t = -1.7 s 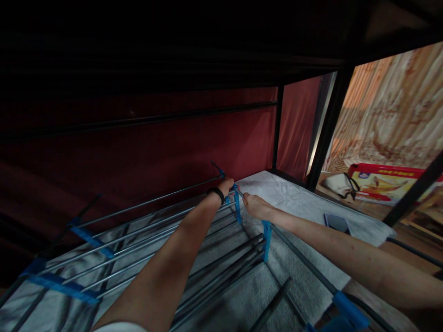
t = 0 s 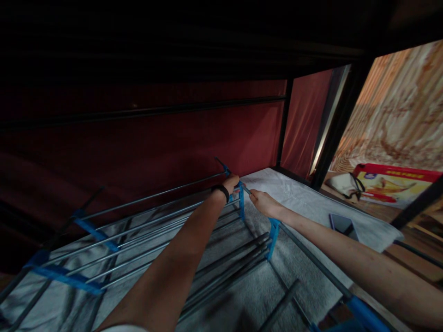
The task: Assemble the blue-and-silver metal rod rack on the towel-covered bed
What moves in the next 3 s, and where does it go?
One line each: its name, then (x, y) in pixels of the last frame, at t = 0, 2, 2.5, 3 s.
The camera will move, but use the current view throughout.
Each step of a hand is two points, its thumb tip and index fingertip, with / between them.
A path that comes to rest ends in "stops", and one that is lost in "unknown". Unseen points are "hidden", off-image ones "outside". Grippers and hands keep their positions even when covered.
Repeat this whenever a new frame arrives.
right hand: (250, 195)/(247, 200) (253, 195)/(255, 201) (260, 209)/(261, 220) (261, 209)/(261, 220)

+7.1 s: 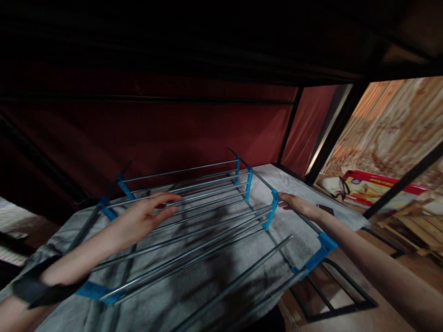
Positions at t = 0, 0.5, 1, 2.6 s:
left hand: (179, 208)/(180, 200) (249, 221)/(253, 216) (257, 211)/(258, 213) (261, 206)/(259, 213)

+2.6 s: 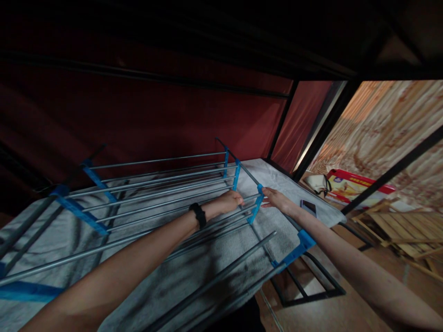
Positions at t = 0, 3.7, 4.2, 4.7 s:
blue-and-silver metal rod rack: (180, 214) (195, 213) (182, 217) (174, 230)
right hand: (260, 189)/(255, 192) (247, 174)/(245, 176) (247, 171)/(245, 178) (247, 179)/(245, 176)

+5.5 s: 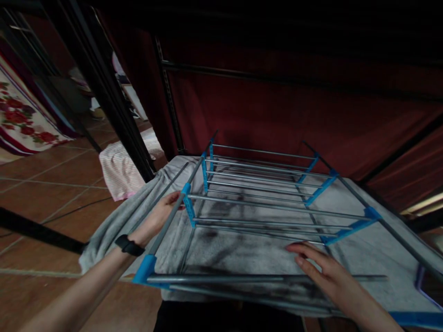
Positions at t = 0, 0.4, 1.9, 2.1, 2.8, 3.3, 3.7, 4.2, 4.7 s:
left hand: (185, 202)/(188, 198) (197, 222)/(200, 208) (200, 216)/(197, 217) (200, 216)/(197, 217) (197, 209)/(196, 204) (195, 209)/(195, 206) (196, 209)/(196, 206) (178, 185)/(187, 184) unknown
right hand: (296, 259)/(285, 250) (263, 226)/(254, 221) (241, 219)/(240, 224) (241, 220)/(236, 218) (240, 219)/(233, 213) (239, 218)/(233, 213) (242, 224)/(227, 215) (239, 207)/(234, 206) (240, 207)/(233, 203)

